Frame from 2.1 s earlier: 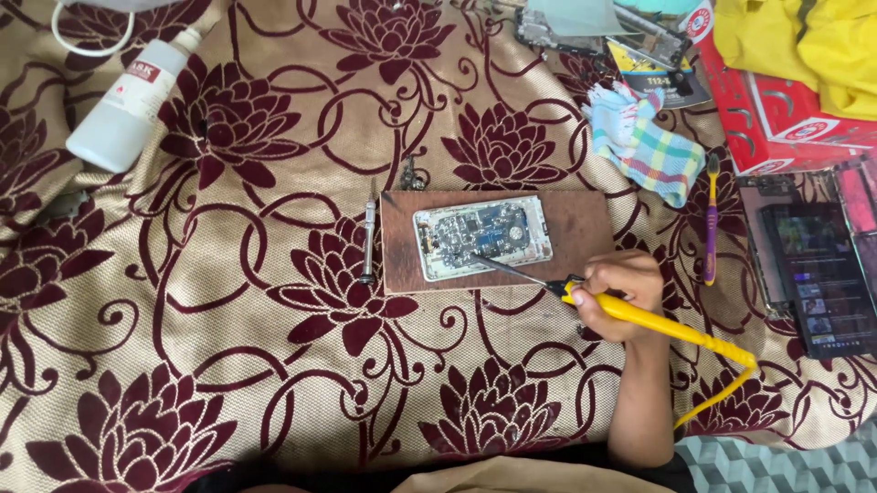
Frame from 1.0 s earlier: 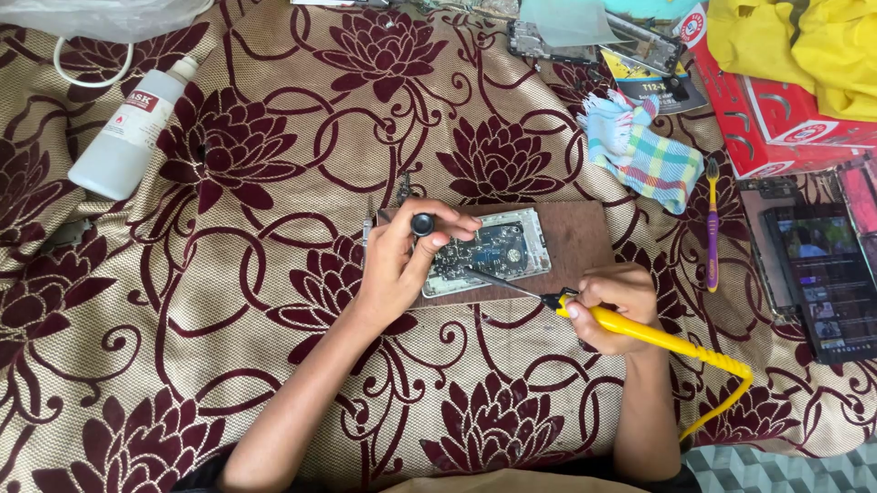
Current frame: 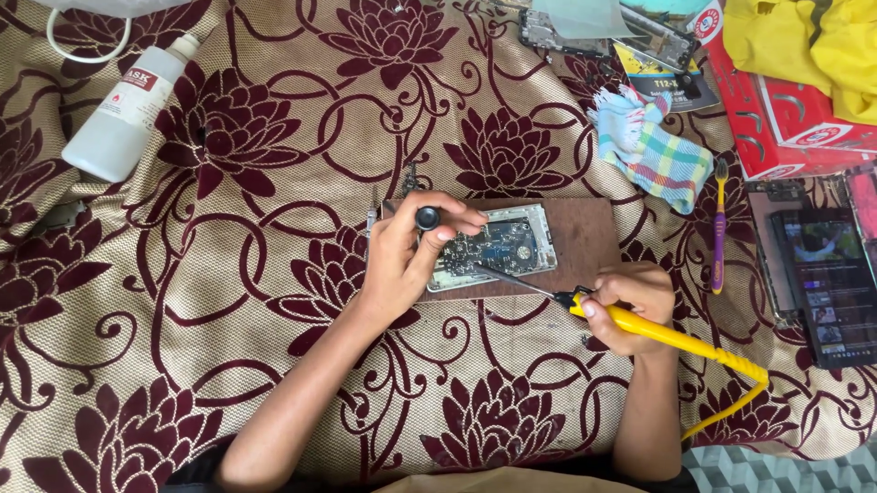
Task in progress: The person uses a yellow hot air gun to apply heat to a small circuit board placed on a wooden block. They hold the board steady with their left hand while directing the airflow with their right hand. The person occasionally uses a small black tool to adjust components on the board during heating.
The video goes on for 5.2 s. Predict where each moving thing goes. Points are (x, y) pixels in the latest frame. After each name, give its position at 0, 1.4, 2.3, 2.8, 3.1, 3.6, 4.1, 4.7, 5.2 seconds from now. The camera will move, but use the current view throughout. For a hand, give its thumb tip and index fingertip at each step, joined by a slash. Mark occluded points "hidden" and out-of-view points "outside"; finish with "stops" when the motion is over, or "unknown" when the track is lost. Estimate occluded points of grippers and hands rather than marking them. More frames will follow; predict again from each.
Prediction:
left hand: (452, 217)/(463, 206) (447, 216)/(451, 225) (441, 216)/(446, 224) (441, 215)/(444, 225) (441, 217)/(445, 224) (443, 216)/(445, 224) (446, 219)/(447, 225) (455, 227)/(459, 236) (437, 222)/(451, 224)

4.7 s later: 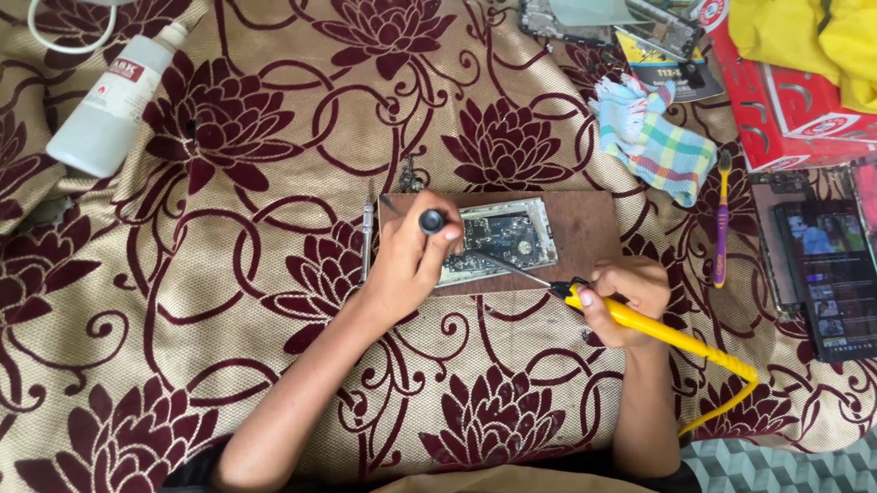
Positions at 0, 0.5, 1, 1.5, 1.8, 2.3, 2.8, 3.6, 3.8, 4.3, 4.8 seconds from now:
left hand: (453, 219)/(458, 228) (435, 215)/(449, 216) (440, 215)/(450, 215) (447, 217)/(460, 219) (455, 220)/(468, 223) (450, 216)/(457, 224) (441, 218)/(457, 219) (457, 229)/(470, 230) (460, 230)/(473, 229) stops
right hand: (585, 288)/(612, 307) (587, 293)/(612, 308) (594, 281)/(616, 297) (590, 281)/(614, 298) (589, 281)/(615, 300) (592, 283)/(615, 305) (603, 285)/(628, 299) (598, 287)/(622, 303) (590, 287)/(617, 303) stops

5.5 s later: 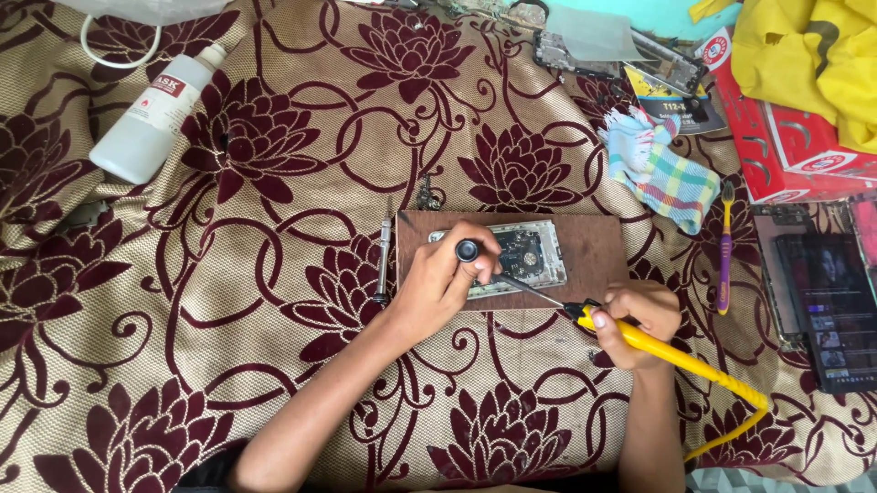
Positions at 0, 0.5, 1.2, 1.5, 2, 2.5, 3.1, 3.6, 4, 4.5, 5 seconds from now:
yellow soldering iron: (630, 334) (629, 335) (626, 339) (626, 339) (631, 337) (641, 332) (644, 331) (640, 333) (641, 332) (639, 332) (676, 314)
small black-capped screwdriver: (467, 253) (467, 253) (471, 249) (469, 249) (459, 247) (458, 246) (434, 236) (444, 240) (444, 241) (454, 252) (413, 222)
left hand: (482, 245)/(494, 250) (484, 245)/(494, 248) (488, 245)/(497, 247) (484, 242)/(495, 247) (477, 241)/(491, 242) (476, 242)/(490, 241) (454, 228)/(462, 228) (461, 229)/(472, 231) (462, 236)/(474, 236) (479, 250)/(484, 245) (436, 214)/(440, 217)
right hand: (599, 310)/(625, 329) (597, 311)/(624, 330) (593, 314)/(616, 332) (595, 315)/(613, 331) (600, 312)/(621, 326) (610, 306)/(635, 323) (614, 306)/(635, 321) (611, 307)/(632, 321) (609, 308)/(631, 320) (608, 305)/(631, 321) (670, 283)/(668, 299)

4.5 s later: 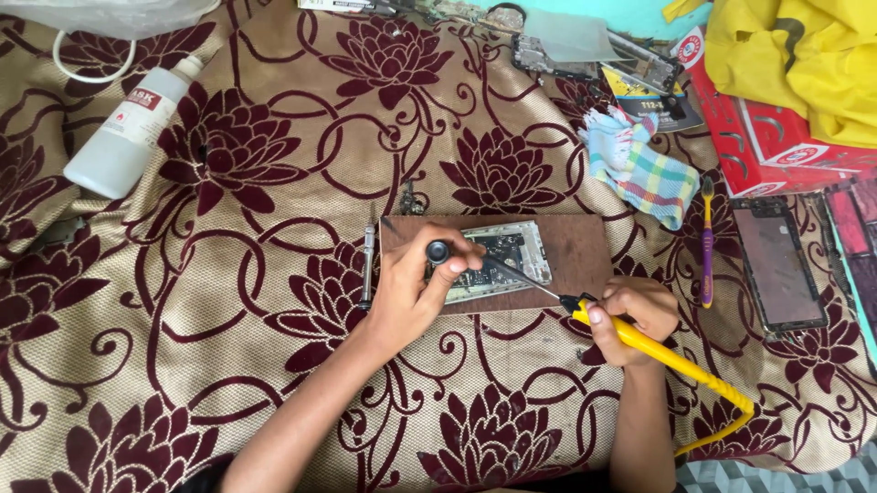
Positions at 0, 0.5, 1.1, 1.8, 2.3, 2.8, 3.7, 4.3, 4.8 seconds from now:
yellow soldering iron: (625, 331) (661, 311) (663, 315) (662, 319) (660, 319) (659, 320) (652, 321) (648, 323) (637, 328)
small black-capped screwdriver: (437, 256) (395, 227) (402, 234) (407, 241) (417, 243) (420, 247) (421, 246) (426, 248) (428, 253)
left hand: (462, 254)/(468, 248) (417, 219)/(422, 221) (421, 222)/(430, 222) (427, 232)/(437, 232) (435, 235)/(444, 235) (440, 242)/(450, 241) (438, 240)/(449, 239) (442, 240)/(453, 239) (444, 244)/(458, 244)
right hand: (593, 305)/(616, 320) (654, 281)/(653, 297) (656, 283)/(655, 297) (655, 284)/(652, 296) (651, 284)/(648, 295) (649, 285)/(649, 299) (641, 288)/(648, 306) (637, 289)/(646, 308) (622, 294)/(631, 314)

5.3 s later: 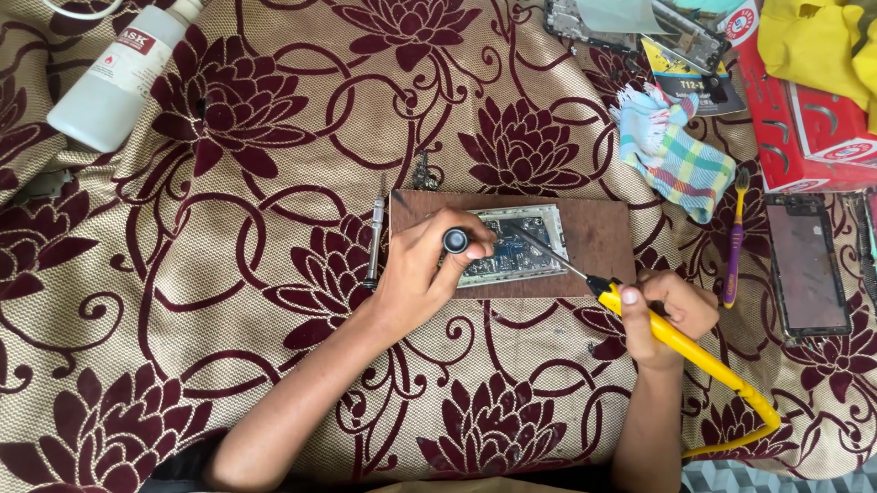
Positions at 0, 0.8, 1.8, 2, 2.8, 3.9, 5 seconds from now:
yellow soldering iron: (650, 320) (649, 326) (642, 329) (632, 338) (642, 335) (636, 334) (661, 339)
right hand: (627, 288)/(640, 305) (622, 292)/(636, 309) (611, 294)/(633, 316) (604, 306)/(624, 324) (622, 300)/(636, 319) (617, 300)/(630, 319) (645, 303)/(653, 322)

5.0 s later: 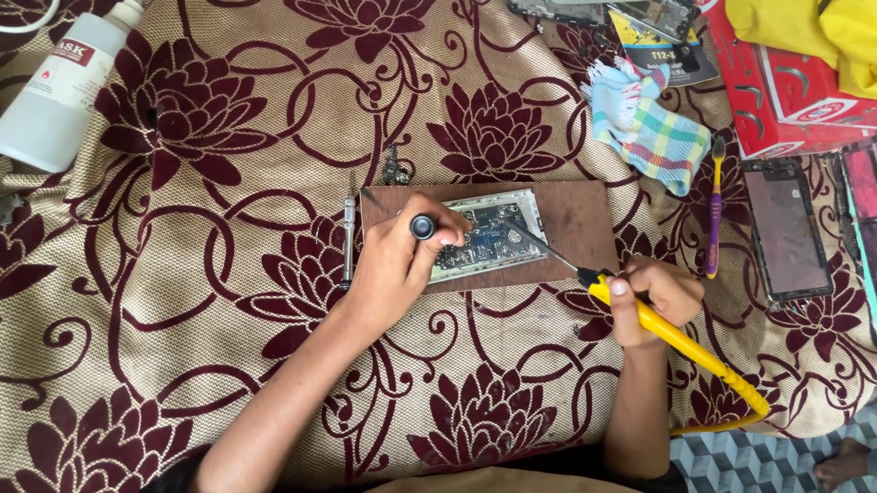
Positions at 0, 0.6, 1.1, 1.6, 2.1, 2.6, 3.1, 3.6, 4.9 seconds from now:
yellow soldering iron: (640, 312) (662, 316) (661, 320) (660, 321) (656, 321) (658, 322) (655, 324) (671, 318) (668, 320)
right hand: (622, 277)/(632, 295) (669, 298)/(641, 292) (656, 296)/(638, 298) (658, 297)/(638, 299) (653, 296)/(632, 296) (656, 298)/(635, 296) (646, 301)/(637, 305) (672, 292)/(649, 289) (669, 292)/(649, 289)

